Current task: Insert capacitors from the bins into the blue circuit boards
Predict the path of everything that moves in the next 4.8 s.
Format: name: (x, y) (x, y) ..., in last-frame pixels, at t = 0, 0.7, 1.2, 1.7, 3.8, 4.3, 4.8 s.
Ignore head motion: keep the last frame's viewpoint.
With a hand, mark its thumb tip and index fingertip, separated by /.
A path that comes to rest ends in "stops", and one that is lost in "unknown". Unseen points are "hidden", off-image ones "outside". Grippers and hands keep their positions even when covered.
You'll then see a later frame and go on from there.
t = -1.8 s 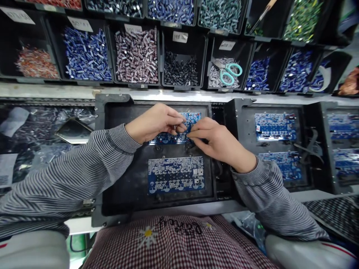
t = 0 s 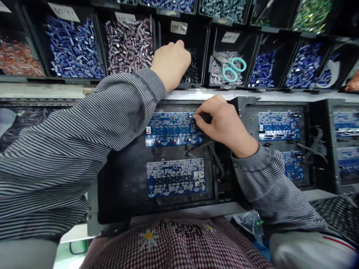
left hand: (177, 68)/(189, 72) (207, 98)/(208, 105) unknown
right hand: (197, 117)/(197, 121) (209, 103)/(203, 100) (202, 111)/(194, 112) (202, 112)/(196, 119) (200, 109)/(197, 115) (199, 111)/(197, 116) (198, 110)/(194, 115)

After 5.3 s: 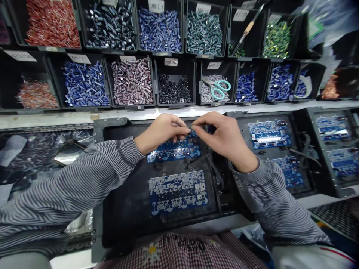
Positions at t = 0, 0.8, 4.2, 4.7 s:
black tray with circuit boards and white paper slip: hidden hidden outside (80, 199)
bunch of dark capacitors: (186, 132) (179, 127) hidden hidden
left hand: (190, 132)/(188, 132) (184, 125)/(186, 128) outside (103, 259)/(119, 234)
right hand: (197, 129)/(194, 130) (197, 132)/(196, 135) (188, 204)/(184, 193) (157, 214)/(158, 206)

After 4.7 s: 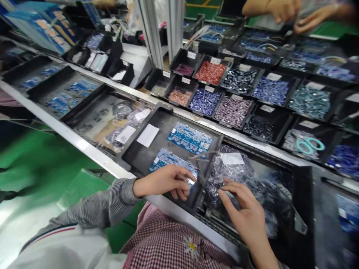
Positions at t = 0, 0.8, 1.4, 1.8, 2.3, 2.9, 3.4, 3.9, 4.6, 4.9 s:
black tray with circuit boards and white paper slip: (171, 153) (224, 172) stops
bunch of dark capacitors: hidden (219, 178) (215, 179) (214, 171) (215, 169) (215, 167) (215, 167) (214, 168) hidden hidden
left hand: (193, 189)/(198, 185) (223, 184)/(226, 180) (213, 187)/(220, 174) (214, 170)/(217, 173) (218, 167)/(218, 169) (217, 166)/(217, 167) (216, 167)/(217, 168) (217, 166)/(218, 168) (210, 101)/(212, 91) unknown
right hand: (221, 196)/(221, 192) (223, 187)/(221, 183) (221, 184)/(218, 184) (220, 176)/(217, 177) (221, 178)/(216, 178) (220, 177)/(218, 179) (220, 178)/(218, 180) (218, 177)/(214, 175) (232, 140)/(229, 144) (232, 141)/(229, 144)

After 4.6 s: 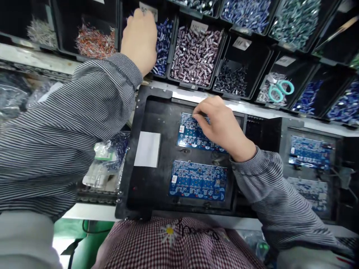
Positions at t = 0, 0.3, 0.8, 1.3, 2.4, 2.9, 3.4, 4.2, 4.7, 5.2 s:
bunch of blue capacitors: hidden hidden (162, 58) (189, 144) (184, 195) (188, 201) (192, 197) (202, 193) (201, 193) (204, 190)
right hand: (198, 115)/(194, 121) (197, 115)/(194, 120) (197, 115)/(194, 120) (195, 118)/(191, 124) (190, 201)/(186, 201) (198, 208)/(192, 204) (208, 206)/(200, 203) (223, 208)/(220, 208) (222, 204)/(219, 204) (216, 200)/(209, 192)

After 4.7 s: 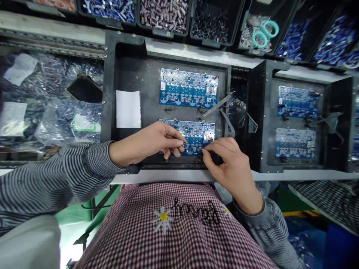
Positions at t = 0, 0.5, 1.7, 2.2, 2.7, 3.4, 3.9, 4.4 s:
bunch of blue capacitors: (183, 143) (184, 134) (167, 98) (179, 102) (185, 96) hidden hidden hidden
bunch of brown capacitors: hidden hidden hidden hidden hidden hidden outside (220, 65)
left hand: (186, 144)/(189, 148) (186, 132)/(184, 143) (166, 101)/(176, 100) (183, 102)/(184, 112) (189, 92)/(190, 85) outside outside (219, 66)/(230, 59)
right hand: (206, 152)/(204, 153) (196, 140)/(188, 133) (174, 94)/(168, 99) (194, 95)/(188, 100) (193, 95)/(186, 94) (229, 92)/(221, 92) (226, 95)/(218, 95) (225, 92)/(217, 95)

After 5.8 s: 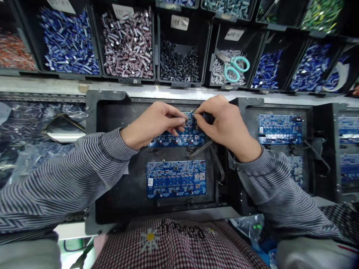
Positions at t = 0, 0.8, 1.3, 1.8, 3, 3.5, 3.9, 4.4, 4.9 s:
bunch of brown capacitors: (184, 121) (188, 124) (187, 123) (191, 144) (192, 166) hidden hidden hidden hidden
left hand: (190, 122)/(191, 124) (191, 124)/(195, 126) (189, 125)/(191, 127) (188, 144)/(199, 147) (190, 157)/(194, 160) (181, 66)/(186, 62) unknown
right hand: (197, 116)/(195, 121) (200, 120)/(196, 123) (199, 119)/(197, 122) (202, 159)/(196, 159) (205, 179)/(196, 176) (207, 169)/(202, 168) (204, 173)/(199, 174) stops

